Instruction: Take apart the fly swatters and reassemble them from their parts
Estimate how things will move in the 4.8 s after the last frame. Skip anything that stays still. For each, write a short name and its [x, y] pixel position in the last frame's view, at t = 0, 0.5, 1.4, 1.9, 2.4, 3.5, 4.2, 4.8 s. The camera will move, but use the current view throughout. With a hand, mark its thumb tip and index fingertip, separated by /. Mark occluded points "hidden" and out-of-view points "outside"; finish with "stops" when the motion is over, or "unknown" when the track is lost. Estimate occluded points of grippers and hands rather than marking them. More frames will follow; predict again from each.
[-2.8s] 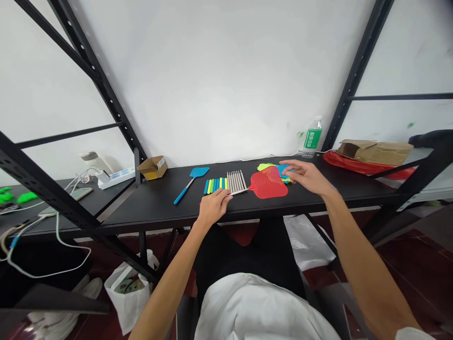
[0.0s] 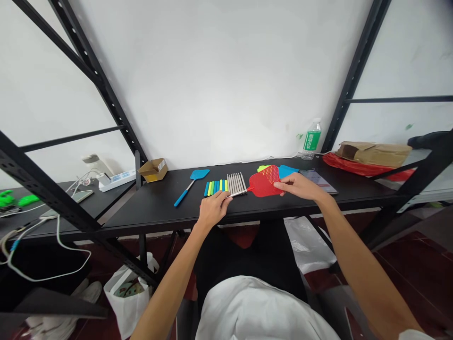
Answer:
right hand: [275, 185]/[282, 196] [273, 182]/[266, 181] [278, 175]/[268, 169] [276, 178]/[273, 183] [278, 176]/[273, 170] [279, 175]/[272, 173] [281, 173]/[275, 162] [280, 175]/[272, 171]

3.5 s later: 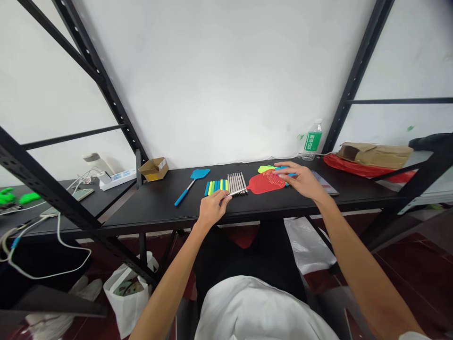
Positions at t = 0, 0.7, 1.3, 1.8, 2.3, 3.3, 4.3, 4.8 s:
right hand: [280, 175]/[273, 173] [283, 174]/[276, 162] [281, 175]/[273, 172] [279, 178]/[272, 179] [281, 176]/[272, 170] [277, 184]/[280, 191] [279, 175]/[273, 174] [275, 179]/[276, 184]

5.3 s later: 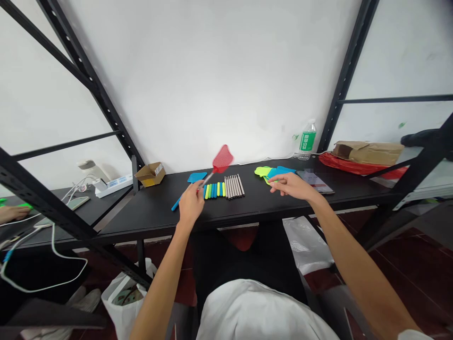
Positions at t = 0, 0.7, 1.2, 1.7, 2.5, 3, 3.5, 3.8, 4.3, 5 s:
red fly swatter: [214, 171] [187, 189] [189, 189] [186, 190] [183, 194] stops
metal rod: [241, 184] [241, 184] [241, 184] [244, 186] [252, 187] [268, 174] [275, 173] [275, 176] [275, 180] [264, 180]
blue handle grip: [205, 192] [205, 192] [205, 192] [205, 192] [205, 192] [205, 192] [205, 192] [202, 192] [201, 194] [220, 195]
left hand: [201, 190]/[203, 181] [183, 200]/[180, 200] [189, 202]/[191, 200] [189, 201]/[190, 194] [211, 199]/[207, 189] [211, 199]/[208, 191] [210, 199]/[208, 191] [206, 199]/[207, 190] [204, 199]/[205, 188] [215, 199]/[225, 193]
right hand: [270, 184]/[268, 184] [264, 195]/[262, 194] [253, 197]/[250, 189] [249, 197]/[249, 199] [258, 194]/[260, 197] [264, 181]/[264, 185] [263, 183]/[264, 183] [263, 185]/[263, 183] [263, 181]/[260, 183] [267, 177]/[263, 180]

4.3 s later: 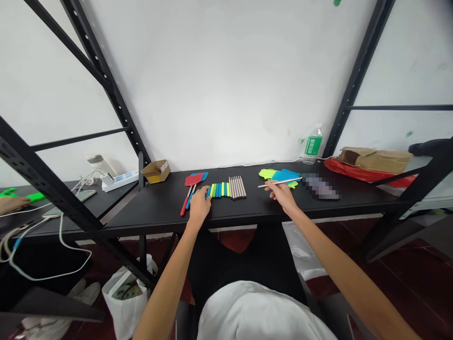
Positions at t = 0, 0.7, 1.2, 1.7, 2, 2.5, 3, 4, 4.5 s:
metal rod: [280, 182] [269, 182] [265, 190] [259, 191] [257, 192] [256, 193] [255, 192] stops
blue handle grip: [208, 193] [227, 194] [232, 204] [229, 200] stops
left hand: [208, 198]/[210, 188] [220, 199]/[229, 193] [234, 202]/[236, 202] [232, 200]/[235, 197] [234, 202]/[238, 200] [233, 201]/[236, 199] stops

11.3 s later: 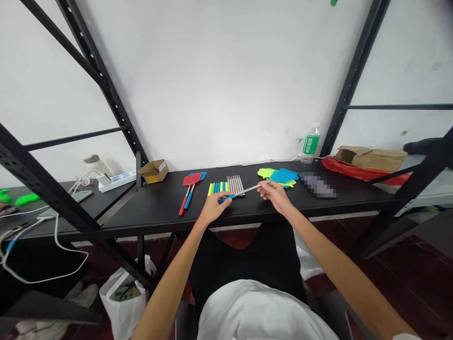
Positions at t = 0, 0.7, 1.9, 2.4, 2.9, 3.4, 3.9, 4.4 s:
left hand: [231, 198]/[233, 195] [228, 198]/[228, 190] [216, 187]/[219, 186] stops
right hand: [261, 183]/[258, 185] [261, 183]/[259, 184] [259, 184]/[259, 194] [258, 186]/[260, 195] [256, 191]/[254, 187] [256, 189]/[254, 191] [260, 184]/[262, 198] [259, 187]/[257, 184]

